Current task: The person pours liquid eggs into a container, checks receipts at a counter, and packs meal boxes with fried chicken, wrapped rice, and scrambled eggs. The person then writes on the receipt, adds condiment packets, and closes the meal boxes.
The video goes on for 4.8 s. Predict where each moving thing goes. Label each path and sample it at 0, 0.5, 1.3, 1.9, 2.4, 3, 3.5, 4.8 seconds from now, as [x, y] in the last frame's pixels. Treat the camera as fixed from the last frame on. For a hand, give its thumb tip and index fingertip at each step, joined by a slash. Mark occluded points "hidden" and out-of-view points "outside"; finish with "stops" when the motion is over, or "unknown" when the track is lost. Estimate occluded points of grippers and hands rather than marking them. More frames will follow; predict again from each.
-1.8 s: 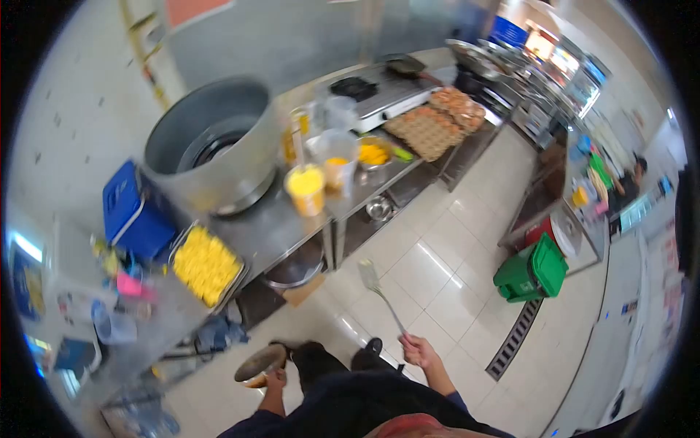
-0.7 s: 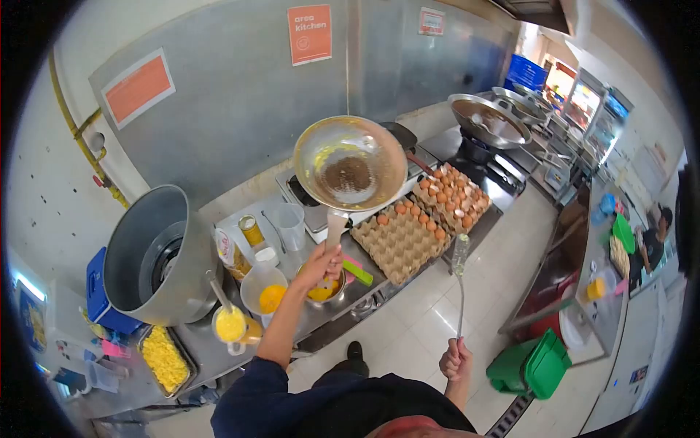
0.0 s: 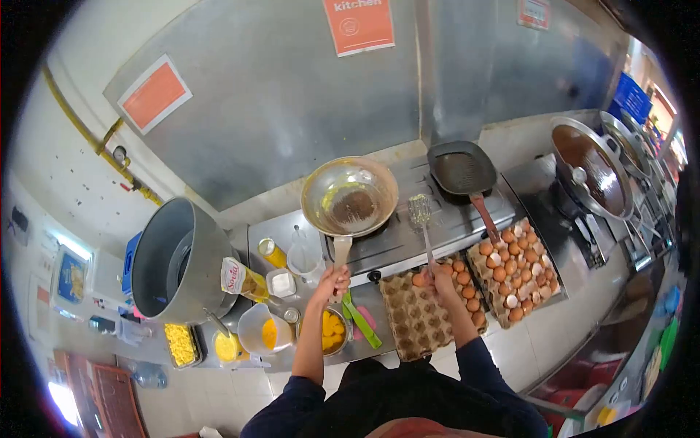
slotted metal spatula: [424, 232] [417, 217] [419, 228] stops
steel mixing bowl: [329, 331] [329, 331] [329, 331] [329, 331] [325, 330] [326, 329] [327, 334] [320, 352]
left hand: [346, 263]/[342, 269] [338, 261]/[340, 271] [231, 278]/[223, 282] [219, 312]/[213, 304] [301, 408]/[301, 407] [306, 411]/[305, 402] [307, 389]/[298, 386] [268, 370]/[258, 358]
right hand: [436, 257]/[426, 273] [416, 243]/[425, 236] [373, 277]/[375, 274] [371, 277]/[379, 278] [336, 336]/[341, 334] [336, 339]/[338, 334] [340, 344]/[350, 326] [337, 362]/[351, 344]

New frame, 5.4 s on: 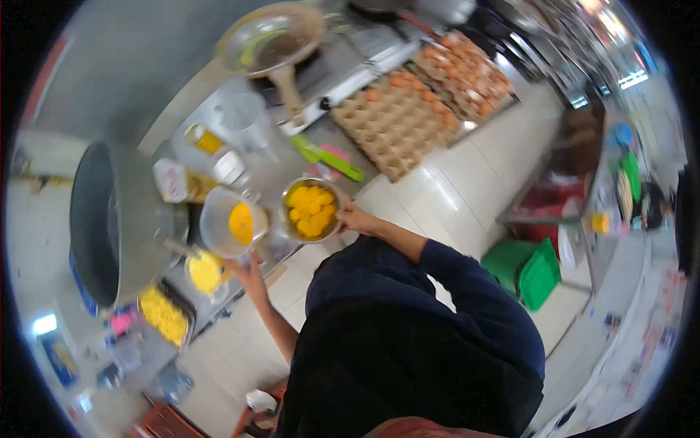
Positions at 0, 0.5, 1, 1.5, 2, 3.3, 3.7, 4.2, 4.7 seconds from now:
steel mixing bowl: [311, 209] [226, 235] [184, 258] [167, 272] [220, 213] [300, 197] stops
clear plastic measuring jug with egg yolks: [232, 222] [245, 242] [252, 249] [250, 249] [249, 250] [534, 258] [613, 277] [614, 264] hidden
left hand: [252, 249]/[232, 247] [267, 262]/[233, 267] [271, 271]/[267, 271] [259, 274]/[276, 283] [254, 270]/[271, 280] [526, 265]/[519, 280] [537, 244]/[530, 242] [469, 264]/[465, 258] [463, 330]/[452, 332]
right hand: [333, 211]/[332, 189] [305, 202]/[291, 167] [256, 217]/[224, 189] [245, 233]/[209, 228] [269, 209]/[261, 176] [540, 269]/[546, 253] [612, 285]/[615, 278] [621, 261]/[616, 256] [548, 243]/[542, 232]

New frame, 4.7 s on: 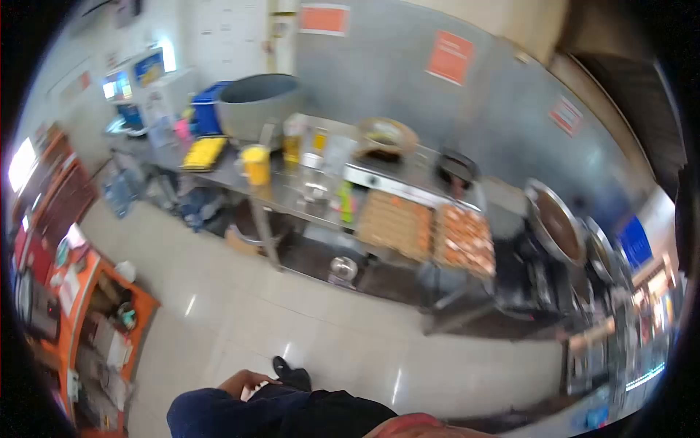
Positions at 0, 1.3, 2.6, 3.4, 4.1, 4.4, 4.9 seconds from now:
left hand: [281, 380]/[272, 381] [122, 251]/[125, 261] [68, 226]/[69, 234] [39, 223]/[44, 231] [23, 237]/[24, 239] stops
right hand: [422, 388]/[425, 381] [133, 192]/[132, 194] [81, 197]/[83, 198] [44, 207]/[47, 211] [29, 223]/[30, 227] [22, 218]/[22, 217] [21, 214]/[21, 215]

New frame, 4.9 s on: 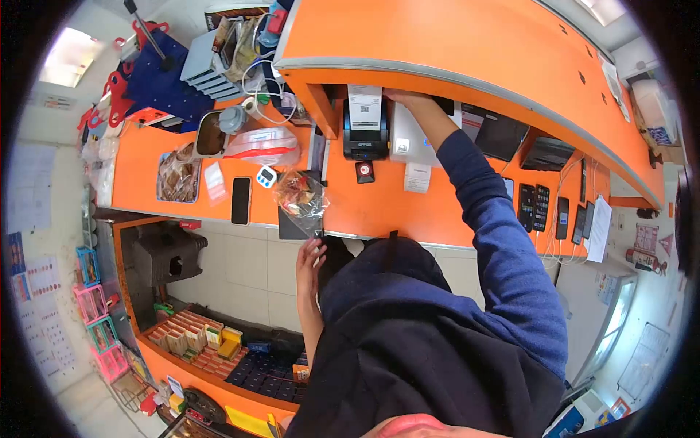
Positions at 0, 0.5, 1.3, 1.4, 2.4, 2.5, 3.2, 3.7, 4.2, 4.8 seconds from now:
white receipt with QR code: [365, 107] [365, 108] [368, 111] [366, 123] [426, 229] [432, 236] [365, 239] [368, 236] [527, 59] outside
white printed order receipt: hidden hidden hidden hidden hidden hidden hidden hidden [326, 225] [297, 212]
left hand: [314, 248]/[312, 235] [356, 206]/[361, 193] [346, 215]/[351, 205] [350, 212]/[349, 198] [352, 168]/[351, 140] [363, 169]/[359, 142] [365, 219]/[362, 214] [354, 205]/[352, 218] [326, 200]/[327, 197] [293, 221]/[287, 198]
right hand: [375, 65]/[373, 58] [404, 50]/[392, 47] [379, 96]/[373, 87] [377, 120]/[364, 91] [426, 215]/[415, 204] [425, 209]/[418, 193] [379, 215]/[377, 201] [376, 216]/[379, 211] [542, 36]/[548, 27] outside

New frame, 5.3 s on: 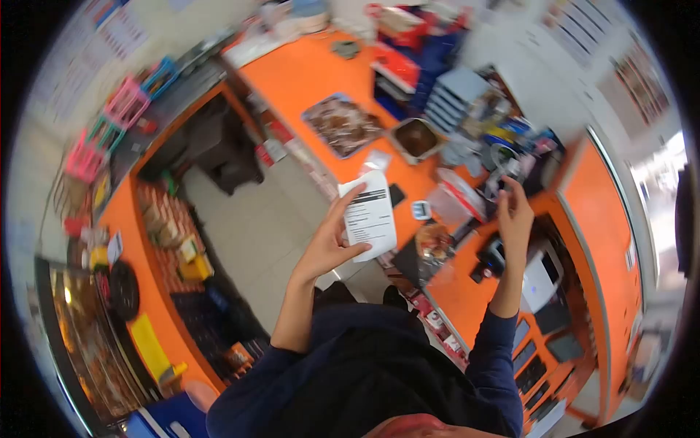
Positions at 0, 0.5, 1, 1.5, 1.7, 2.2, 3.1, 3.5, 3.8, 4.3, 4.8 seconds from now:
white printed order receipt: [369, 216] [192, 187] [227, 175] [273, 175] [273, 156] [284, 155] [283, 152] [285, 153] [286, 152] hidden hidden
red and white meal box: hidden hidden [310, 148] [310, 148] [310, 148] [311, 147] [307, 145] [305, 144] [305, 143] [281, 140] [195, 146]
red and white meal box: hidden hidden [302, 144] [302, 144] [302, 144] [300, 143] [299, 142] [300, 142] [301, 142] [258, 165] [122, 233]
red and white meal box: hidden hidden hidden hidden hidden hidden hidden hidden hidden [270, 169] [136, 227]
left hand: [365, 243]/[358, 181] [199, 202]/[187, 171] [227, 179]/[228, 170] [271, 168]/[276, 175] [279, 148]/[281, 155] [291, 140]/[294, 145] [289, 143]/[290, 147] [292, 143]/[290, 150] [295, 144]/[292, 147] [249, 170]/[255, 171] [123, 237]/[129, 237]
right hand: [498, 189]/[500, 175] [283, 166]/[284, 164] [275, 168]/[278, 170] [294, 163]/[294, 167] [306, 164]/[306, 168] [299, 152]/[298, 154] [298, 146]/[297, 149] [297, 144]/[297, 147] [296, 142]/[296, 146] [273, 136]/[276, 142] [198, 136]/[201, 144]

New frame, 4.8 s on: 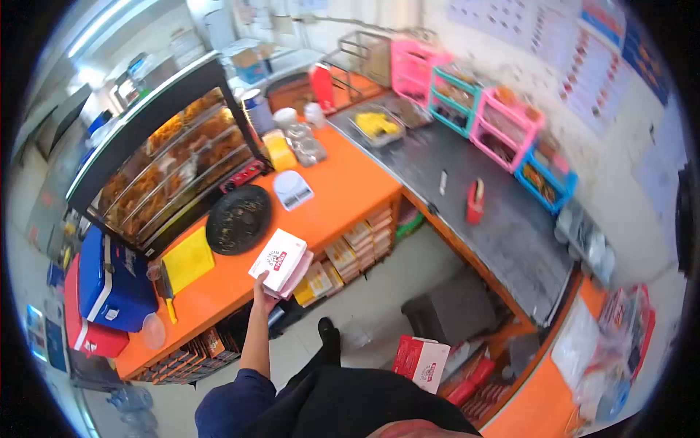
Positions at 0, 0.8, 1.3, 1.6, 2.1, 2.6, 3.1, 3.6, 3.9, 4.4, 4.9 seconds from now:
white printed order receipt: hidden hidden [280, 149] [295, 138] [312, 128] [295, 142] [274, 163] [235, 228] [227, 202] [267, 188] [255, 235]
red and white meal box: [422, 362] [254, 187] [320, 155] [342, 157] [318, 147] stops
red and white meal box: hidden [200, 188] [315, 100] [347, 155] [382, 108] [344, 95] [340, 169] [334, 167] stops
red and white meal box: [278, 260] [253, 246] [253, 246] [253, 246] [253, 246] [253, 246] [253, 246] [261, 234] [261, 204] [312, 212] [308, 208]
red and white meal box: [295, 276] [283, 268] [277, 265] [277, 265] [277, 265] [277, 265] [277, 265] [277, 265] [277, 265] [277, 265] [282, 254]
left hand: [268, 272]/[278, 266] [228, 199]/[238, 195] [285, 159]/[290, 153] [309, 143]/[318, 150] [323, 133]/[316, 130] [327, 117]/[335, 118] [295, 170]/[284, 160] [257, 250]/[241, 219] [250, 215]/[237, 196] [271, 194]/[276, 199] [274, 262]/[261, 230]
right hand: [428, 384]/[426, 370] [235, 224]/[238, 197] [329, 147]/[345, 140] [378, 152]/[376, 156] [403, 129]/[405, 130] [382, 117]/[380, 118] [347, 191]/[345, 201] [296, 221]/[298, 223] [257, 200]/[275, 173] [328, 220]/[325, 216] [315, 226]/[326, 221]

